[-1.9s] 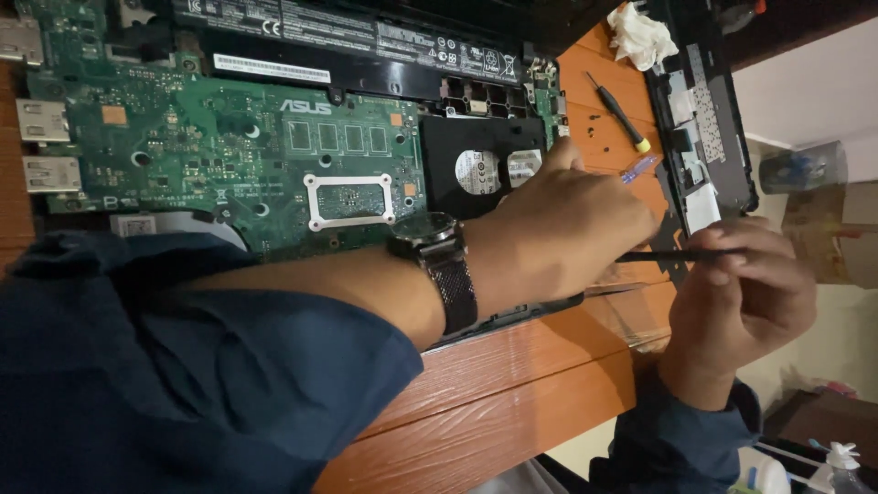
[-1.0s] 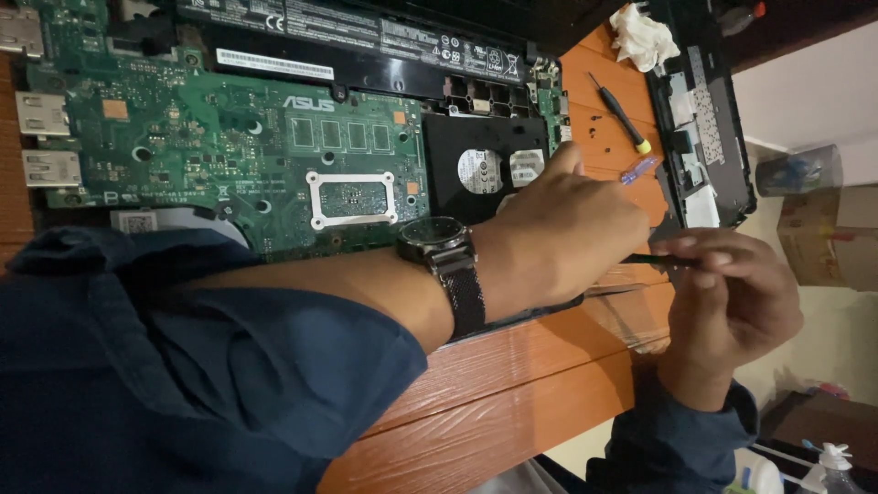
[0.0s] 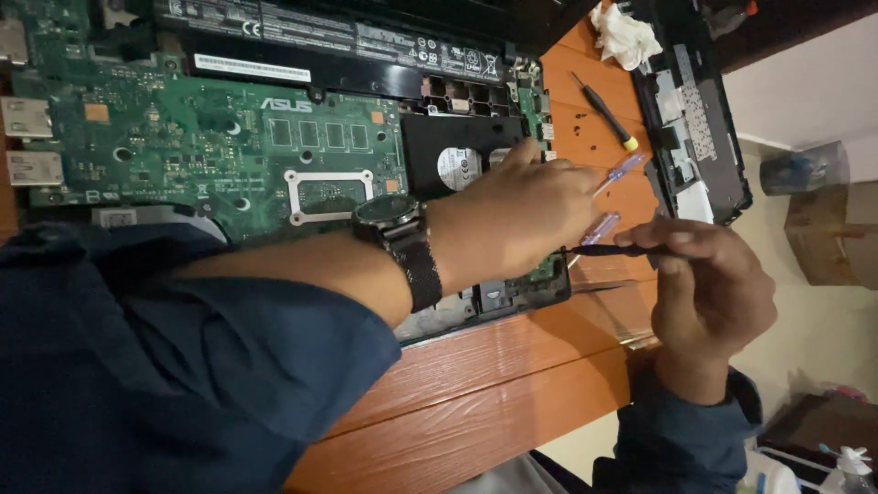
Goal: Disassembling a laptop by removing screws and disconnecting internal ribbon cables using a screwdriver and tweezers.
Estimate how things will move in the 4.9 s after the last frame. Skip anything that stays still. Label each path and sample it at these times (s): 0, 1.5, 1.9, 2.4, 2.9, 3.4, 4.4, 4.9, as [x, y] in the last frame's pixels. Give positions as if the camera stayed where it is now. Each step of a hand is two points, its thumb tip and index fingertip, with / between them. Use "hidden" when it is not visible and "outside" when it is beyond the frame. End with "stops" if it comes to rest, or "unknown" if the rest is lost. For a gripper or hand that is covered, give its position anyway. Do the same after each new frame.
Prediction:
black precision screwdriver with blue cap: [631, 250] [648, 258] [648, 245] [651, 255] [646, 254] [641, 243] [700, 203] hidden
left hand: [569, 223]/[568, 236] [579, 253]/[580, 267] [583, 240]/[594, 252] [588, 258]/[591, 262] [593, 263]/[590, 263] [582, 254]/[581, 258] [637, 198]/[646, 194] [633, 169]/[641, 157]
right hand: [665, 249]/[681, 243] [704, 286]/[689, 262] [676, 255]/[714, 232] [684, 274]/[722, 235] [700, 285]/[691, 258] [675, 252]/[693, 235] [748, 176]/[755, 163] [607, 253]/[602, 222]

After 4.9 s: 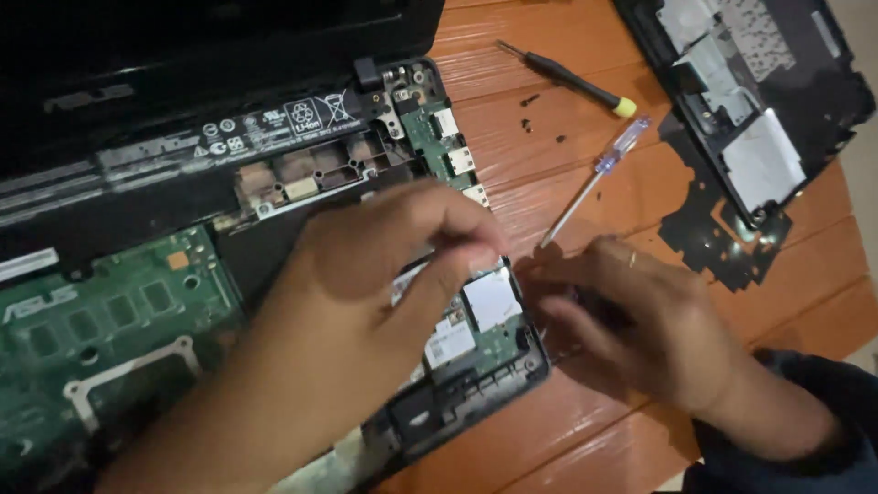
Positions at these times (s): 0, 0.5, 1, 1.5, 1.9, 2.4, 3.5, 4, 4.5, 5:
black precision screwdriver with blue cap: hidden hidden hidden hidden hidden hidden [658, 309] [629, 218] stops
silver metal tweezers: [594, 325] [594, 325] [594, 325] [594, 325] [594, 325] [594, 325] [594, 325] [594, 325] [552, 305] [498, 280]
left hand: [483, 267]/[486, 252] [496, 285]/[505, 281] [464, 241]/[468, 240] [337, 310]/[373, 295] [358, 320]/[379, 281] [427, 308]/[418, 310] [391, 405]/[403, 354] [396, 409]/[413, 344] [401, 400]/[411, 349] [393, 394]/[405, 343]
right hand: [552, 310]/[534, 272] [553, 316]/[537, 288] [549, 319]/[530, 285] [527, 358]/[493, 338] [523, 375]/[506, 321] [701, 193]/[696, 184] [609, 244]/[603, 227] [663, 361]/[635, 319] [684, 358]/[672, 324] [563, 301]/[513, 267]

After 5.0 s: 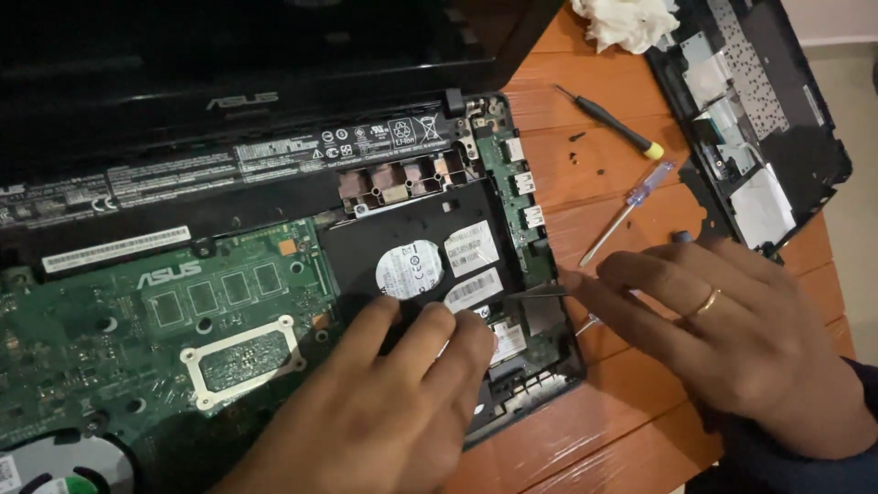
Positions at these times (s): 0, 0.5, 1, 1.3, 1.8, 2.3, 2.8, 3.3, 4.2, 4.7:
silver metal tweezers: [551, 291] [548, 296] [548, 297] [551, 294] [549, 298] [547, 301] [658, 209] [689, 156] hidden hidden
left hand: [453, 384]/[466, 339] [450, 380]/[466, 338] [474, 382]/[467, 347] [473, 381]/[462, 350] [469, 382]/[473, 332] [474, 377]/[476, 330] [463, 387]/[479, 347] [462, 387]/[489, 338] [463, 393]/[491, 335] [448, 372]/[484, 319]
right hand: [618, 314]/[577, 279] [590, 311]/[570, 285] [577, 320]/[571, 293] [595, 301]/[588, 294] [585, 305]/[572, 296] [579, 324]/[567, 299] [679, 232]/[675, 215] [706, 181]/[703, 153] [586, 174]/[595, 157] [584, 172]/[581, 165]

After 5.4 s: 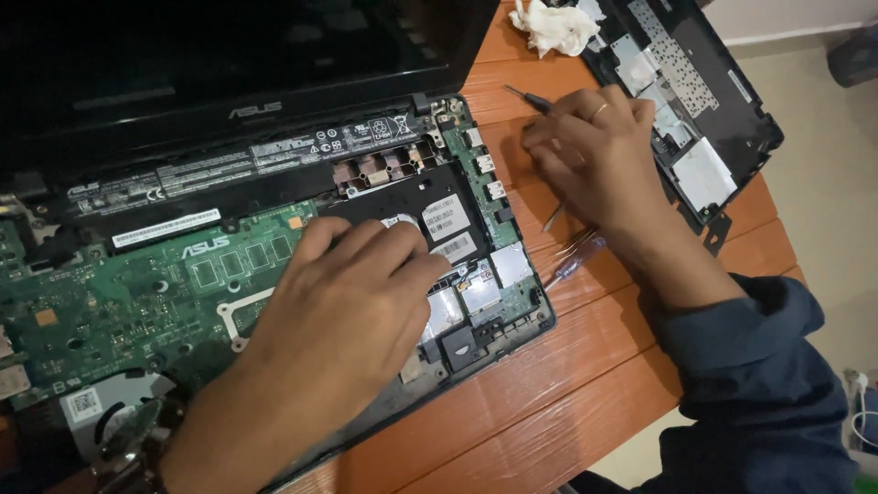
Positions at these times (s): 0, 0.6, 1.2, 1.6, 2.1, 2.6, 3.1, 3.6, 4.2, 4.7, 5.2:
silver metal tweezers: hidden hidden [533, 180] [606, 214] stops
left hand: [421, 298]/[439, 275] [415, 291]/[442, 261] [371, 299]/[384, 287] [376, 333]/[382, 329] [361, 319]/[385, 311] [386, 318]/[387, 321] [378, 319]/[381, 320] [389, 321]/[387, 326] [384, 318]/[389, 330] [390, 318]/[397, 326] [397, 324]/[414, 305]
right hand: [534, 151]/[528, 146] [526, 164]/[524, 152] [536, 216]/[528, 190] [542, 292]/[531, 296] [535, 299]/[517, 293] [554, 287]/[539, 278] [578, 275]/[566, 256] [550, 311]/[547, 286] [543, 324]/[537, 295] [553, 299]/[541, 273] [609, 274]/[591, 255]

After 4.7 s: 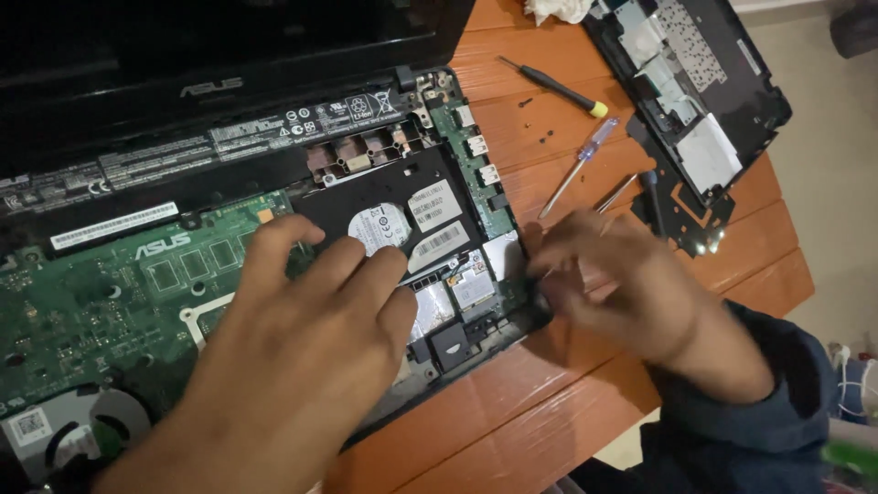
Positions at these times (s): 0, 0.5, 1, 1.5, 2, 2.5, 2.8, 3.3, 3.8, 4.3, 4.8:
silver metal tweezers: [612, 198] [612, 198] [590, 238] [596, 261] [572, 252] [566, 242] [573, 239] [600, 226] [593, 230] [634, 264] hidden
screwdriver with clear purple handle: hidden [582, 263] [587, 294] stops
left hand: [377, 315]/[384, 323] [383, 324]/[403, 303] [476, 307]/[495, 301] [463, 309]/[497, 276] [511, 283]/[514, 271] [512, 285]/[520, 277] [520, 283]/[524, 274] [533, 280]/[530, 279] [528, 288]/[533, 273] [514, 289]/[511, 297] [537, 280]/[532, 272]
right hand: [555, 293]/[543, 264] [616, 266]/[598, 246] [619, 239]/[609, 225] [626, 269]/[609, 240] [586, 278]/[584, 248] [599, 228]/[574, 232] [612, 233]/[581, 229] [636, 225]/[624, 205] [628, 224]/[616, 207] [609, 273]/[605, 257] [547, 265]/[566, 265]

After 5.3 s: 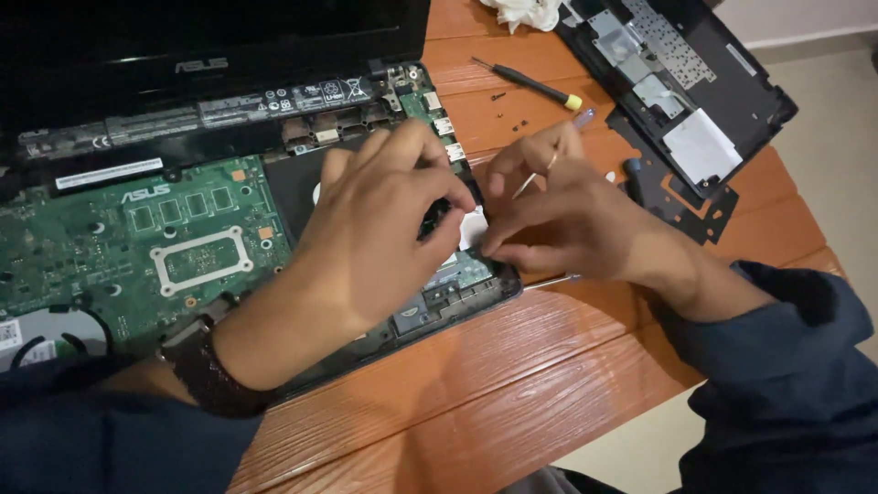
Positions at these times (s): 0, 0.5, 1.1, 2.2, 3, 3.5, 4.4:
left hand: [453, 217]/[458, 218] [457, 235]/[466, 231] [445, 227]/[454, 232] [442, 226]/[453, 224] [443, 225]/[457, 228] [440, 229]/[452, 238] [461, 233]/[461, 242]
right hand: [494, 263]/[490, 254] [503, 241]/[491, 234] [490, 261]/[487, 248] [498, 250]/[473, 236] [500, 234]/[470, 243] [486, 241]/[481, 226] [640, 199]/[622, 183]

